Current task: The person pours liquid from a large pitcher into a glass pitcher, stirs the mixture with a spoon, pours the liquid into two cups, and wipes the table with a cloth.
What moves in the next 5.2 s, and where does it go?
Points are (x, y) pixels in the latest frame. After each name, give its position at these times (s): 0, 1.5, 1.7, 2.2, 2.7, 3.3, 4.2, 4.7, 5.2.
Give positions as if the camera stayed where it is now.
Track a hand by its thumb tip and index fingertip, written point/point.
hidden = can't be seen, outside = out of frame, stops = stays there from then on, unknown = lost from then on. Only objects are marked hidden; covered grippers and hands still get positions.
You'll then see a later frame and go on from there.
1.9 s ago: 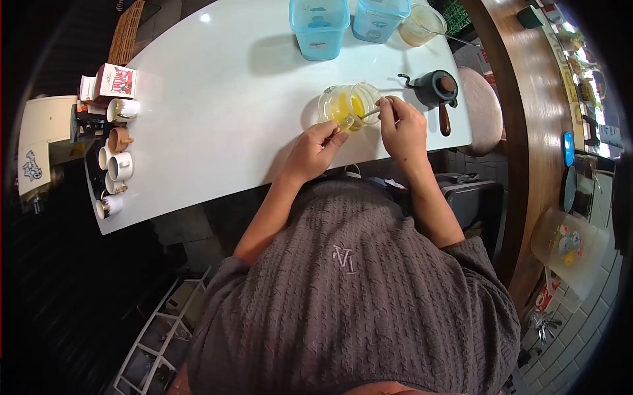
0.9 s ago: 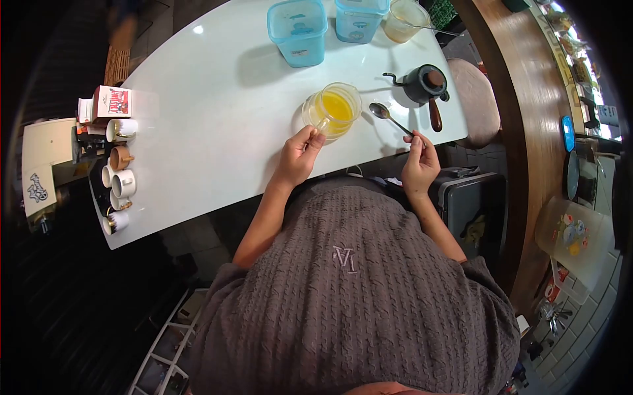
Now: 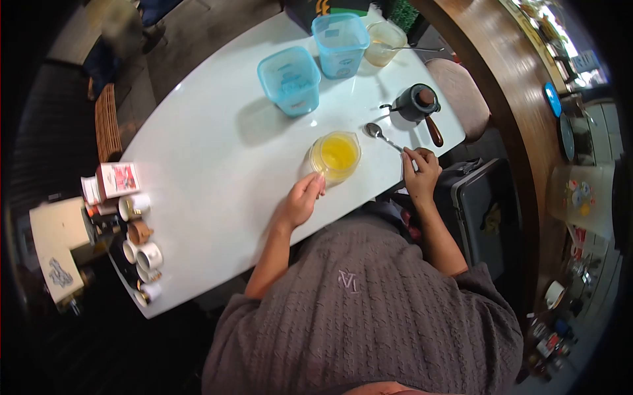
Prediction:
small glass pitcher: (335, 157) (457, 238) (438, 243) (373, 281) (341, 288) (355, 289) (364, 288) (367, 282) (370, 277)
large translucent plastic pitcher: (582, 195) (594, 199) (586, 206) (501, 258) (479, 227) (475, 231) (476, 234) (476, 226) (477, 227)
left hand: (318, 177)/(320, 193) (440, 256)/(436, 270) (418, 264)/(416, 277) (351, 308)/(355, 312) (322, 318)/(331, 319) (340, 317)/(349, 319) (350, 314)/(356, 318) unknown

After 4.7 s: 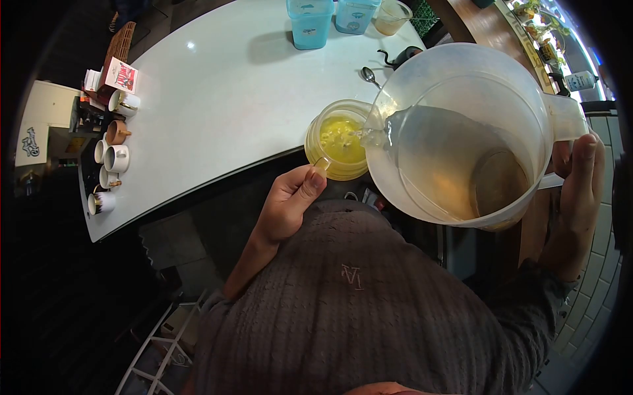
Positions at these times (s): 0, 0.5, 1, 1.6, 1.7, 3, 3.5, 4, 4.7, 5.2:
small glass pitcher: (342, 143) (346, 140) (350, 137) (353, 139) (353, 141) (354, 148) (354, 152) (351, 149) (352, 148) (359, 150)
large translucent plastic pitcher: (460, 135) (461, 133) (465, 134) (470, 140) (469, 141) (469, 154) (468, 160) (466, 158) (467, 158) (474, 164)
right hand: (585, 129)/(559, 121) (581, 124)/(553, 117) (582, 126)/(554, 121) (583, 136)/(552, 136) (582, 135)/(551, 137) (579, 150)/(558, 173) (579, 153)/(557, 176) (579, 155)/(553, 171) (579, 154)/(554, 170) (583, 165)/(556, 175)

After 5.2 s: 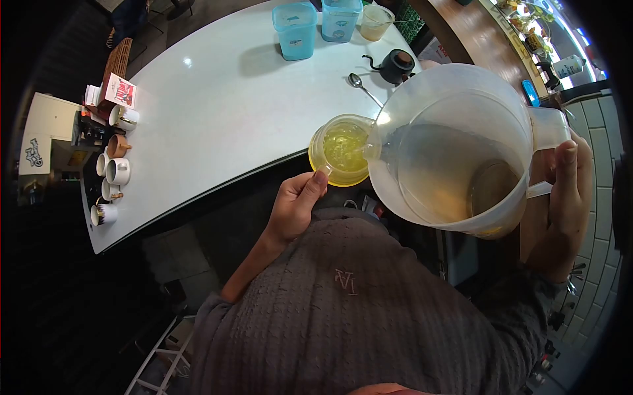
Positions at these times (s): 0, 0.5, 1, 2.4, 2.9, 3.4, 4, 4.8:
small glass pitcher: (342, 150) (350, 154) (355, 153) (345, 148) (349, 150) (360, 155) (378, 159) (400, 165)
large translucent plastic pitcher: (451, 150) (460, 155) (464, 157) (454, 159) (458, 166) (468, 175) (488, 187) (499, 195)
left hand: (317, 172)/(314, 201) (324, 174)/(321, 203) (329, 174)/(326, 202) (315, 165)/(312, 193) (319, 166)/(313, 195) (331, 171)/(321, 198) unknown
right hand: (564, 133)/(540, 152) (571, 149)/(544, 158) (575, 153)/(547, 143) (579, 162)/(551, 180) (581, 175)/(552, 191) (584, 191)/(554, 196) (587, 204)/(559, 214) (590, 220)/(566, 225)

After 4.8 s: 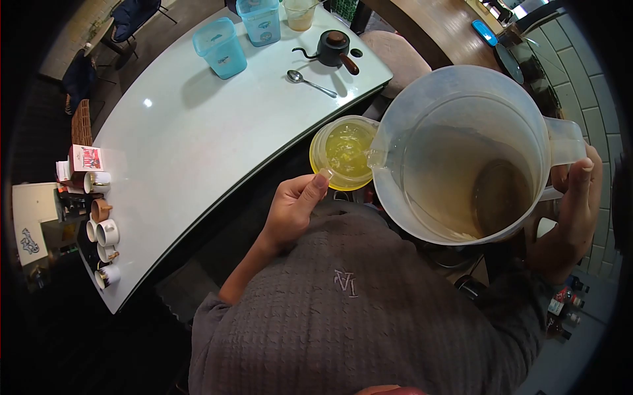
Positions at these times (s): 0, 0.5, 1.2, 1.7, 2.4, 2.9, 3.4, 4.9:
small glass pitcher: (345, 153) (344, 154) (332, 152) (324, 149) (314, 146) (322, 141) (334, 135) (393, 139)
large translucent plastic pitcher: (462, 155) (460, 158) (450, 160) (442, 153) (435, 149) (442, 146) (453, 143) (498, 163)
left hand: (318, 177)/(315, 205) (319, 176)/(321, 203) (306, 173)/(306, 205) (299, 174)/(311, 197) (288, 170)/(294, 198) (294, 162)/(293, 193) (308, 155)/(309, 187) (369, 153)/(373, 178)
right hand: (588, 160)/(558, 168) (586, 167)/(555, 170) (585, 170)/(552, 169) (580, 160)/(551, 156) (572, 157)/(541, 129) (579, 152)/(544, 128) (581, 149)/(548, 131) (597, 179)/(574, 187)

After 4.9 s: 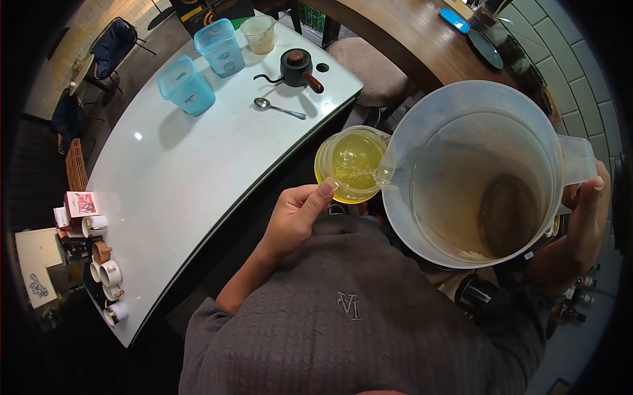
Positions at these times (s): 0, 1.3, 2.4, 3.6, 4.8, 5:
small glass pitcher: (352, 165) (446, 149) (374, 128) (187, 167) (191, 160) (189, 162)
metal spoon: (278, 108) (278, 108) (278, 108) (278, 108) (185, 149) (184, 148)
large translucent plastic pitcher: (473, 175) (552, 172) (539, 121) stops
left hand: (326, 186)/(337, 209) (422, 150)/(408, 181) (342, 144)/(340, 180) (179, 184)/(186, 205) (189, 181)/(196, 190) (193, 184)/(195, 190)
right hand: (597, 182)/(569, 188) (613, 208)/(596, 192) (589, 168)/(578, 160) (292, 119)/(303, 114) (186, 143)/(186, 142) (183, 147)/(184, 144)

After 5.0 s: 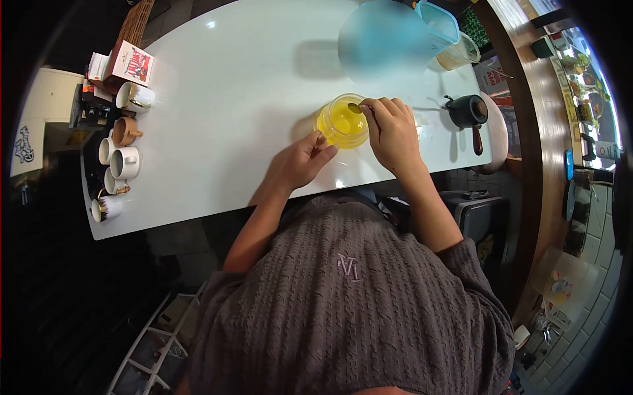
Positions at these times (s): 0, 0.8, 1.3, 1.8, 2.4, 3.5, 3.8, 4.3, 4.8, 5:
small glass pitcher: (343, 121) (342, 122) (343, 122) (341, 122) (343, 122) (346, 122) (350, 120) (357, 115) stops
metal spoon: (359, 109) (341, 110) (336, 116) (334, 125) (352, 114) (436, 127) stops
left hand: (333, 149)/(325, 153) (336, 153)/(320, 155) (335, 150)/(326, 151) (336, 149)/(328, 151) (336, 150)/(324, 154) (325, 143)/(322, 141) (337, 152)/(334, 149) (345, 154)/(343, 151) (276, 147)/(276, 158) (273, 152)/(275, 160)
right hand: (366, 111)/(366, 108) (354, 109)/(353, 106) (351, 118)/(349, 113) (350, 124)/(347, 118) (364, 121)/(362, 116) (446, 146)/(445, 143) (438, 147)/(440, 144) (426, 141)/(435, 135) (385, 135)/(394, 142) (390, 128)/(394, 124)

